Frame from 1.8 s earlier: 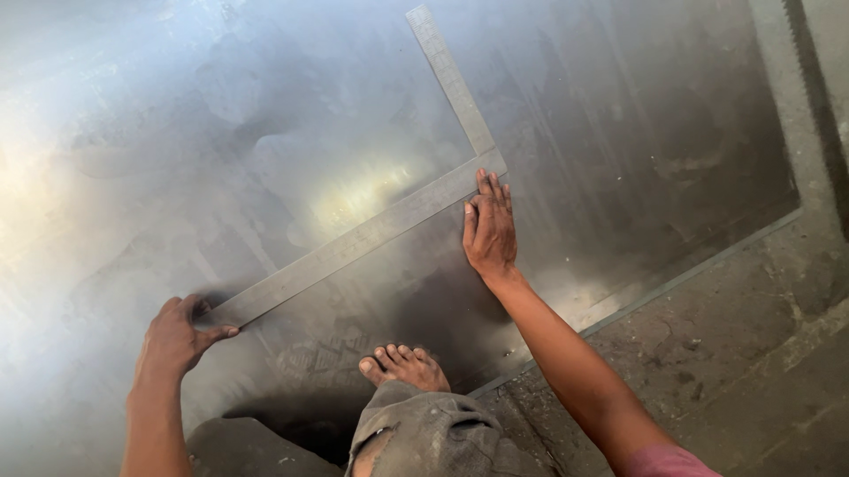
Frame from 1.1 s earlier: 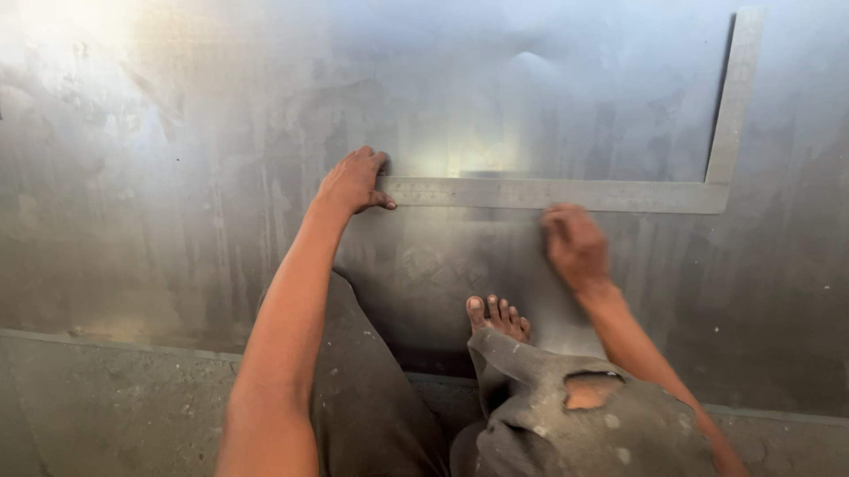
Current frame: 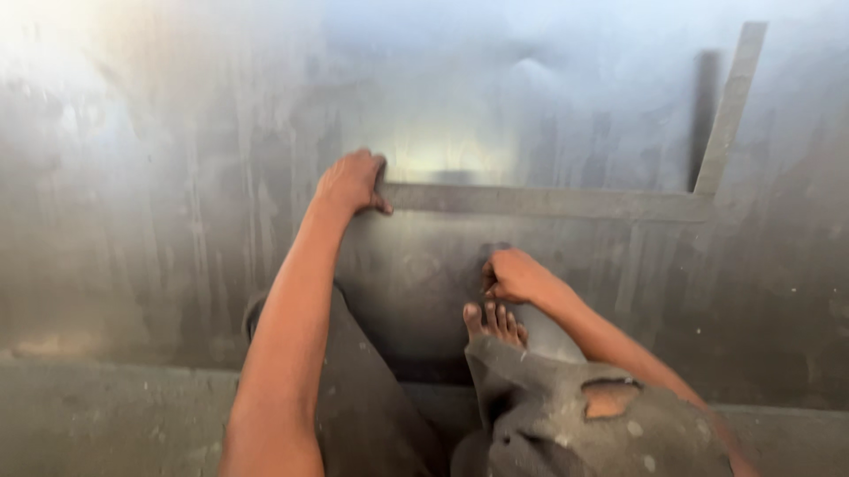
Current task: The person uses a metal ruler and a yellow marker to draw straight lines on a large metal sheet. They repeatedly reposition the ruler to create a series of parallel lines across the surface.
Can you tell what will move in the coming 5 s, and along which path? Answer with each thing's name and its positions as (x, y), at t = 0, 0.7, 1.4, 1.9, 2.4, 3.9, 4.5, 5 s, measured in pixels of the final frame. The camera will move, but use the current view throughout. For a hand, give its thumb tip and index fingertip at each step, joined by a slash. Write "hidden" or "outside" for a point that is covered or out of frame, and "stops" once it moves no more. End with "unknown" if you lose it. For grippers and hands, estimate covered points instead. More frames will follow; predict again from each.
small yellow marker: hidden (479, 222) (472, 224) (469, 221) hidden (459, 219) (467, 224) (460, 222)
right hand: (484, 266)/(481, 260) (481, 222)/(484, 222) (468, 227)/(469, 219) (467, 226)/(468, 218) (468, 267)/(467, 262) (461, 221)/(464, 219) (462, 226)/(465, 220) (460, 267)/(460, 264)

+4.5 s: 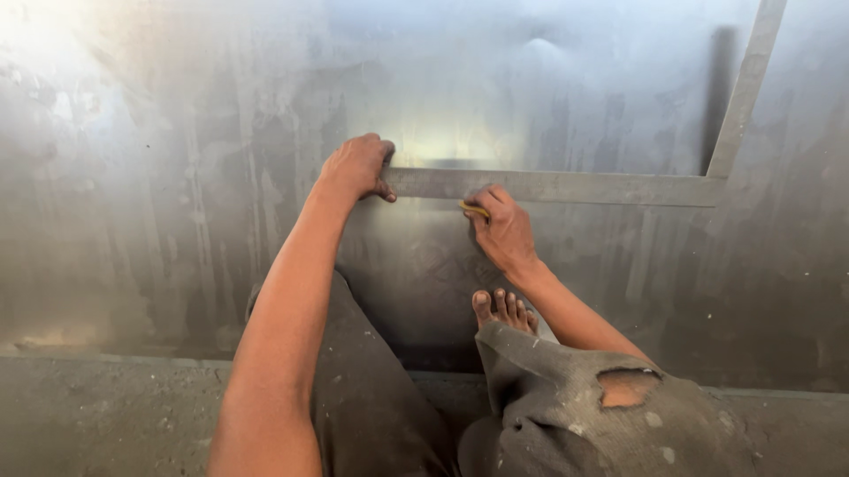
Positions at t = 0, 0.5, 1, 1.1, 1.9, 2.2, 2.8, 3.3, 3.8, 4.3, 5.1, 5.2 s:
small yellow marker: (474, 209) (466, 207) (459, 205) (458, 203) (459, 202) (458, 201) (455, 198) (461, 203) (455, 201) (448, 200) stops
right hand: (468, 211)/(471, 205) (465, 254)/(465, 250) (460, 208)/(463, 204) (461, 206)/(463, 205) (465, 209)/(464, 207) (452, 246)/(454, 239) (464, 205)/(464, 206) (458, 204)/(459, 199) (451, 266)/(451, 260) (450, 203)/(454, 198) (452, 199)/(457, 199) (455, 197)/(456, 199)

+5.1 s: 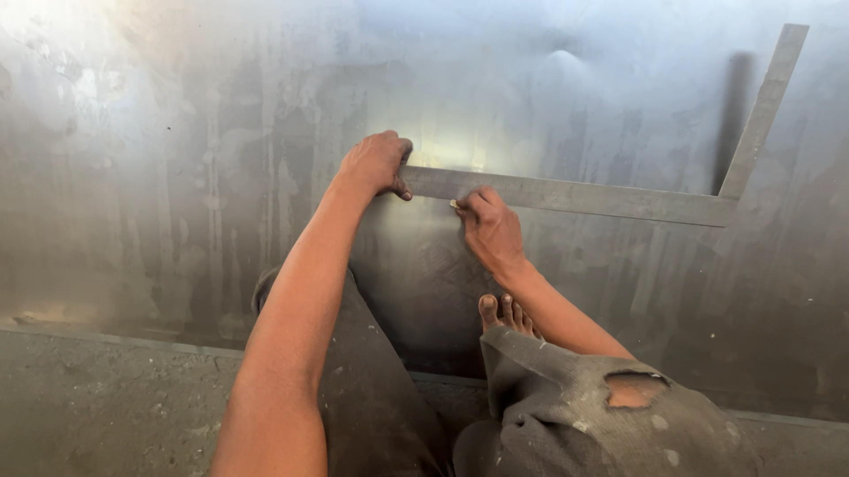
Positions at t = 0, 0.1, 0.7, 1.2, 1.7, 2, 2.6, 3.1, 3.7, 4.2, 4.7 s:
L-shaped metal ruler: (562, 196) (564, 195) (562, 194) (562, 197) (563, 194) (560, 197) (542, 193) (239, 182) (284, 175) (278, 185) (284, 190)
small yellow marker: (456, 205) (455, 204) (457, 219) (440, 202) (443, 204) (439, 204) hidden hidden hidden hidden hidden
left hand: (406, 200)/(400, 164) (407, 200)/(402, 164) (405, 198)/(401, 160) (406, 201)/(402, 164) (406, 198)/(402, 161) (404, 200)/(399, 164) (390, 178)/(388, 156) (94, 193)/(84, 152) (144, 175)/(143, 138) (137, 185)/(134, 148) (143, 191)/(140, 156)
right hand: (459, 206)/(463, 207) (462, 204)/(463, 207) (457, 223)/(460, 215) (446, 204)/(447, 203) (444, 211)/(445, 202) (443, 210)/(443, 208) (443, 38)/(443, 55) (363, 78)/(382, 67) (384, 204)/(396, 196) (389, 221)/(391, 220) (394, 224)/(398, 222)

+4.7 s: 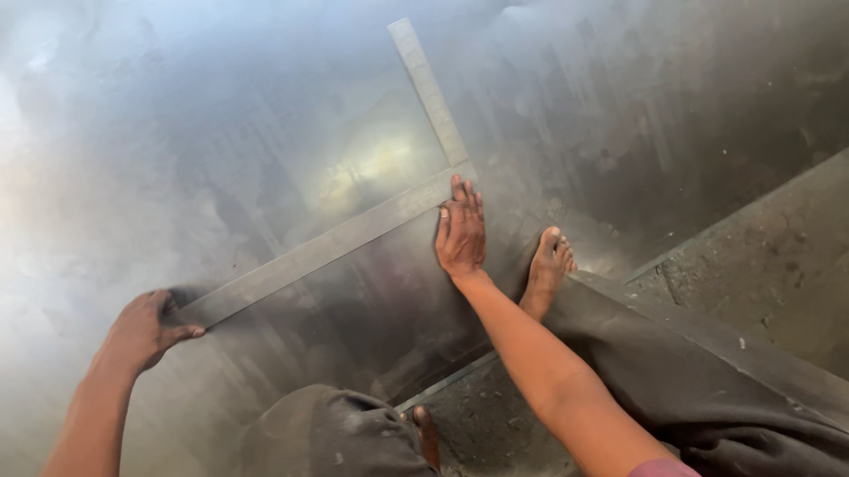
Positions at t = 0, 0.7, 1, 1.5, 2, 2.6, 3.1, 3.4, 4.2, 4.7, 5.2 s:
L-shaped metal ruler: (329, 245) (354, 227) (351, 230) stops
small yellow marker: hidden (290, 293) (306, 278) (302, 280) (325, 291) (310, 287) (298, 283) (297, 283) (302, 282) (311, 284) (320, 287)
left hand: (202, 331)/(174, 304) (222, 317)/(194, 288) stops
right hand: (446, 209)/(445, 207) (294, 296)/(286, 291) (304, 282)/(299, 275) (306, 283)/(302, 278) (328, 303)/(323, 299) (343, 313)/(341, 315) (296, 287)/(293, 280) (296, 286)/(294, 281) (299, 287)/(296, 281) (350, 349)/(345, 351) (316, 292)/(311, 285)

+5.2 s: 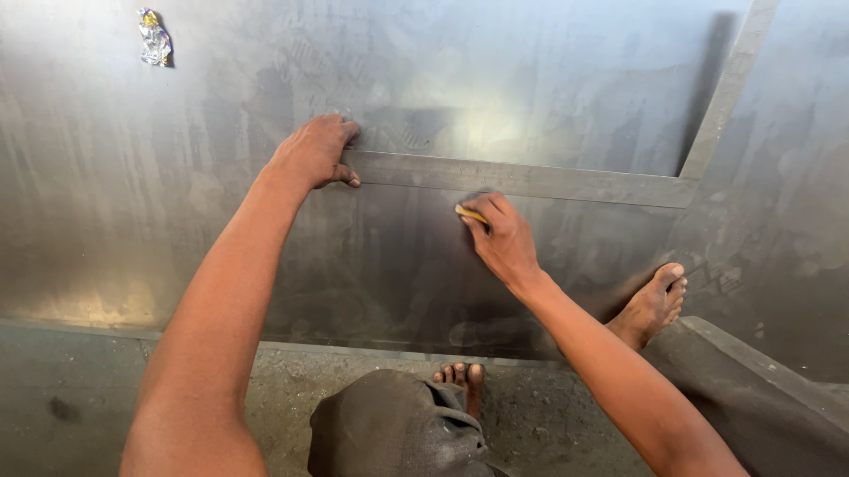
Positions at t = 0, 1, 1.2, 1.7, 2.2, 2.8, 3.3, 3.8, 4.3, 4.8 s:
small yellow marker: (471, 215) (445, 196) (443, 193) (452, 198) (443, 196) (434, 193) (448, 199) (438, 197) (428, 195) (418, 191)
right hand: (463, 217)/(465, 208) (446, 202)/(446, 196) (448, 210)/(445, 208) (447, 201)/(448, 193) (440, 254)/(436, 253) (438, 198)/(439, 195) (442, 210)/(442, 200) (432, 257)/(428, 253) (424, 200)/(425, 189) (426, 196)/(426, 194)

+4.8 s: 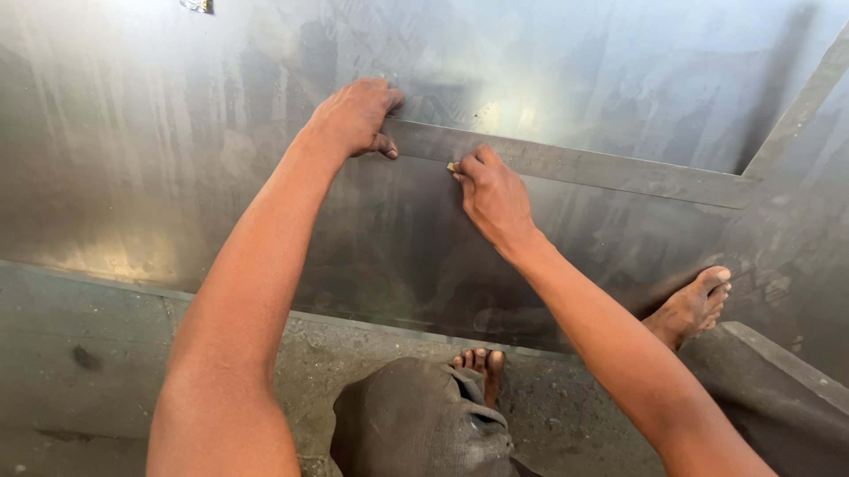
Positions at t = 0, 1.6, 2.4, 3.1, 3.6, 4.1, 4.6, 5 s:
L-shaped metal ruler: (564, 164) (560, 184) (502, 170) (289, 114) (297, 114) (278, 116) (288, 143) (285, 132)
left hand: (392, 157)/(390, 112) (407, 175)/(416, 129) (371, 163)/(364, 127) (181, 216)/(177, 193) (109, 182)/(107, 157) (51, 114)/(21, 33) (101, 141)/(88, 93) (104, 119)/(77, 78)
right hand: (460, 174)/(461, 172) (254, 12)/outside (675, 103)/(687, 104) (409, 164)/(436, 142) (408, 169)/(412, 171) (403, 184)/(408, 184) (407, 179)/(409, 178) (407, 184)/(408, 185)

